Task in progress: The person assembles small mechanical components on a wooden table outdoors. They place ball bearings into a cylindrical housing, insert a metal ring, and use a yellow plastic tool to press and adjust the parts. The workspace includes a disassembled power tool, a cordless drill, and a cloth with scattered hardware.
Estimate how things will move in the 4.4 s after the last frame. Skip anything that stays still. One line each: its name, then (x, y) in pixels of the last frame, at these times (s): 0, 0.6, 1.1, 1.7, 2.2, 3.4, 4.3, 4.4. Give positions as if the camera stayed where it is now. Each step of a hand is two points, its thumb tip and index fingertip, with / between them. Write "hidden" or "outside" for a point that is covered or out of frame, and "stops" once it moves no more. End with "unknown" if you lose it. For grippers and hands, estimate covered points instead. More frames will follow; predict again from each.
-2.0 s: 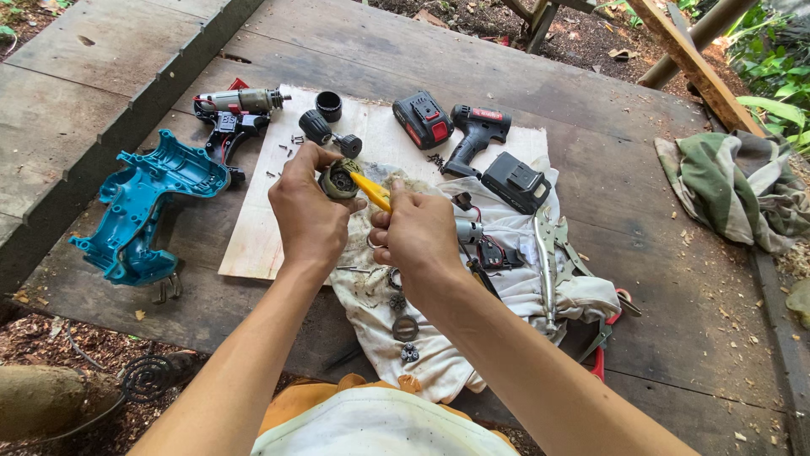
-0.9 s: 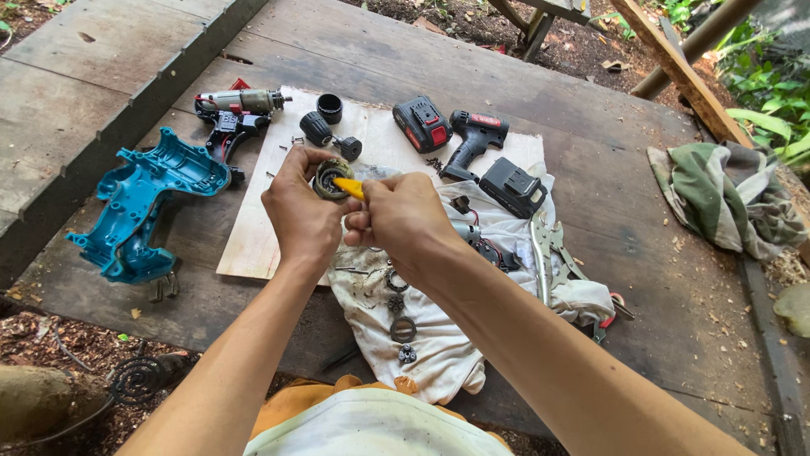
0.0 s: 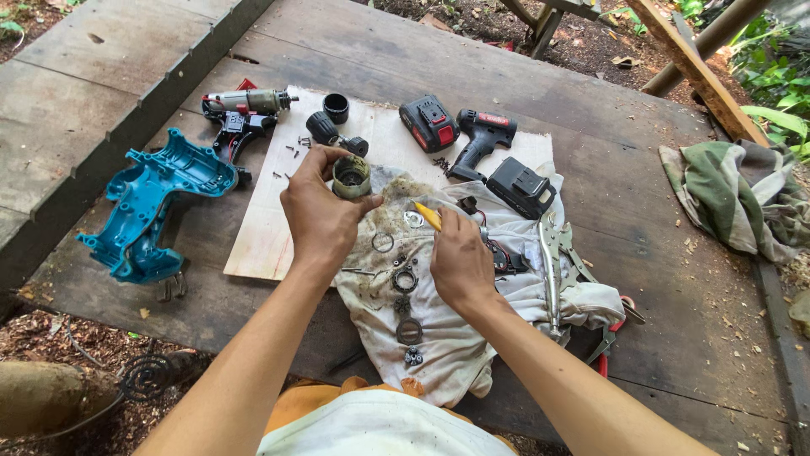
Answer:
cylindrical drill gearbox housing with chuck: (351, 176) (387, 184) (380, 185) (381, 205) (387, 204) (398, 184) (412, 182) (414, 180)
left hand: (384, 196)/(354, 160) (382, 170)/(361, 152) (326, 172)/(355, 167) (332, 166)/(371, 173) (337, 162)/(373, 168) (351, 180)/(370, 174) (353, 159)/(380, 150) (355, 161)/(379, 152)
right hand: (436, 232)/(443, 208) (432, 192)/(401, 200) (400, 162)/(401, 166) (420, 197)/(401, 202) (429, 201)/(403, 203) (413, 161)/(417, 166) (445, 180)/(414, 183) (442, 177)/(413, 179)

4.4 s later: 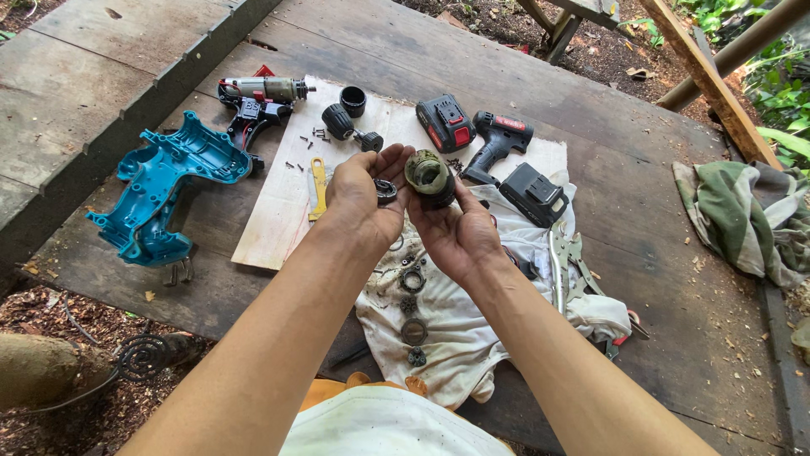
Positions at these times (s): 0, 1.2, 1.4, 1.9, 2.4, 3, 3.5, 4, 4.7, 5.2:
cylindrical drill gearbox housing with chuck: (429, 177) (469, 191) (478, 192) (472, 186) (476, 187) (473, 187) (473, 182) (439, 177) (363, 174) (367, 183)
thick shiny metal ring: (385, 191) (374, 205) hidden hidden hidden hidden (400, 201) stops
small dark notched metal hub: (385, 190) hidden hidden hidden hidden hidden (399, 200) stops
left hand: (372, 155)/(396, 147) (383, 195)/(386, 166) (385, 184)/(399, 169) (408, 208)/(415, 198) (407, 198)/(407, 192) (409, 213)/(407, 189) (374, 190)/(390, 167) (443, 203)/(440, 158) (377, 188)/(363, 158) (380, 199)/(367, 167)
right hand: (458, 177)/(428, 177) (472, 193)/(444, 194) (481, 195)/(453, 194) (479, 192)/(450, 191) (480, 193)/(453, 190) (478, 193)/(449, 191) (478, 189)/(454, 186) (448, 182)/(426, 180) (415, 208)/(422, 196) (395, 213)/(408, 193)

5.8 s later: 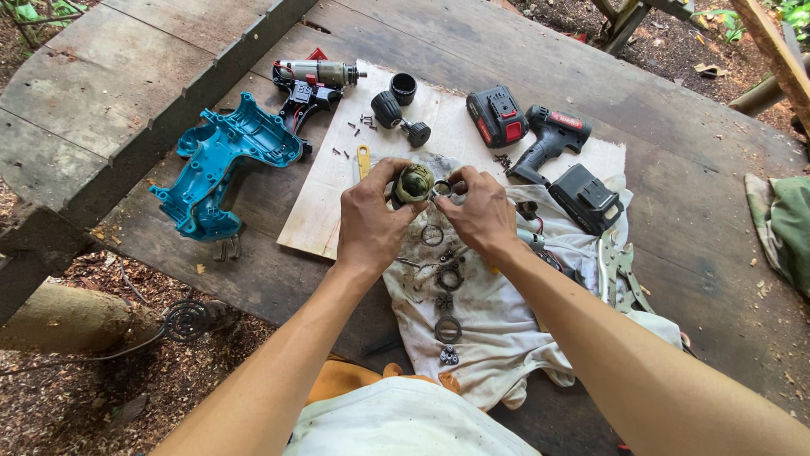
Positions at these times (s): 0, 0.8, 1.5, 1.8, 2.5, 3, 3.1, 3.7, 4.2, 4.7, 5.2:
thick shiny metal ring: (442, 189) (446, 220) (443, 220) (446, 220) (446, 221) (446, 221) (446, 222) (447, 224) (449, 229) (447, 222) (447, 222)
thin metal retaining ring: (432, 234) (432, 234) (445, 221) (447, 221) hidden hidden hidden hidden hidden hidden hidden
right hand: (438, 196)/(451, 185) (444, 231)/(461, 210) (450, 228)/(455, 223) (446, 231)/(450, 223) (443, 233)/(451, 210) (442, 233)/(447, 210) (441, 232)/(446, 210) (441, 229)/(454, 202) (440, 230)/(451, 203) (447, 220)/(469, 188) (447, 213)/(468, 190)

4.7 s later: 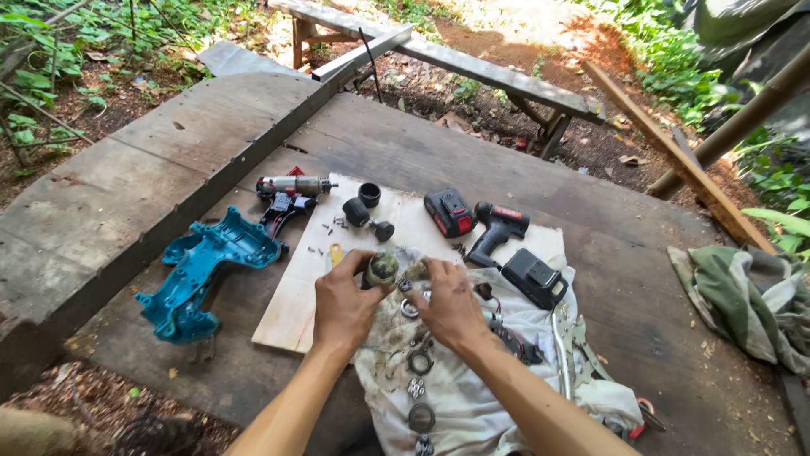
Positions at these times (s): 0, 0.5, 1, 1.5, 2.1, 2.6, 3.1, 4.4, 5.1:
cylindrical drill gearbox housing with chuck: (381, 270) (376, 268) (369, 266) (369, 266) (373, 270) (371, 271) (370, 270) (391, 252) (397, 267)
small dark notched metal hub: (404, 285) (404, 285) (404, 285) (404, 285) (404, 285) (404, 285) (395, 276) (429, 287) (440, 303)
left hand: (388, 287)/(375, 260) (389, 280)/(374, 256) (382, 279)/(367, 254) (384, 279)/(370, 247) (381, 283)/(379, 254) (381, 284)/(378, 254) (383, 285)/(374, 255) (416, 272)/(398, 234) (420, 294)/(405, 243)
right hand: (409, 295)/(427, 263) (409, 289)/(426, 265) (418, 278)/(430, 260) (425, 294)/(430, 284) (437, 278)/(437, 278) (427, 268)/(428, 265) (399, 281)/(415, 269) (441, 290)/(438, 287) (443, 309)/(446, 304)

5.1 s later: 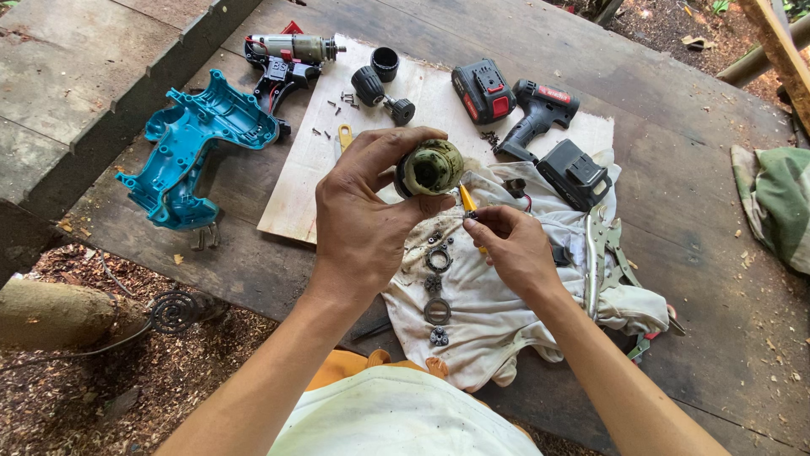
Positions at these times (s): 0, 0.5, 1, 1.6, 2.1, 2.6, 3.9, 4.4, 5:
cylindrical drill gearbox housing with chuck: (430, 168) (425, 165) (423, 164) (395, 170) (378, 180) (378, 184) (382, 187) (390, 187) (411, 192)
small dark notched metal hub: (470, 217) (471, 220) (470, 221) (467, 221) (450, 219) stops
left hand: (455, 203)/(442, 137) (452, 200)/(437, 130) (453, 198)/(433, 133) (423, 197)/(402, 138) (400, 204)/(385, 151) (400, 206)/(385, 157) (402, 210)/(388, 160) (409, 210)/(398, 162) (428, 218)/(419, 168)
right hand: (469, 225)/(471, 220) (470, 228)/(472, 222) (470, 231)/(473, 226) (465, 231)/(473, 221) (447, 230)/(458, 209) (455, 198)/(464, 193) (414, 166)/(430, 173) (436, 176)/(443, 177) (458, 204)/(462, 202)

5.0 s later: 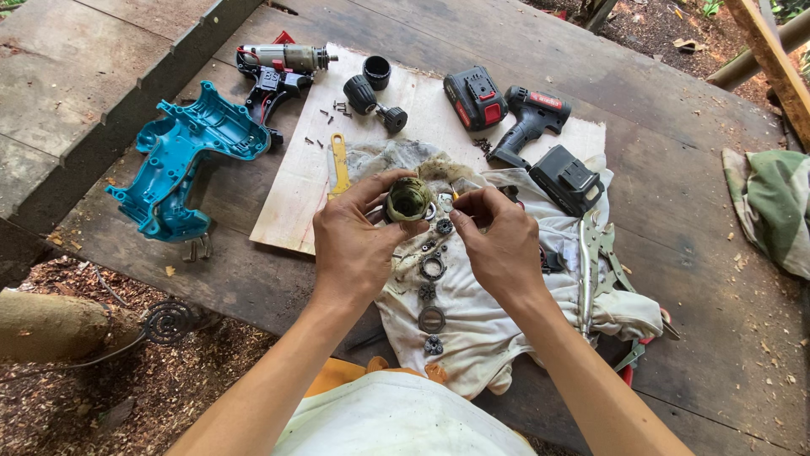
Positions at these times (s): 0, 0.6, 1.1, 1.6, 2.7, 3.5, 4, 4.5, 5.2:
cylindrical drill gearbox housing with chuck: (408, 200) (411, 202) (413, 208) (394, 202) (390, 199) (392, 203) (392, 205) (389, 205) (384, 197)
left hand: (425, 226)/(416, 176) (428, 229)/(419, 180) (432, 230)/(422, 183) (411, 226)/(400, 178) (409, 223)/(396, 175) (412, 227)/(399, 179) (411, 227)/(399, 180) (408, 227)/(397, 179) (399, 219)/(392, 173)
right hand: (455, 211)/(459, 209) (464, 218)/(466, 210) (460, 216)/(462, 211) (446, 191)/(446, 182) (451, 188)/(452, 180) (459, 216)/(459, 207) (461, 225)/(462, 218) (467, 230)/(468, 226) (475, 248)/(475, 241)

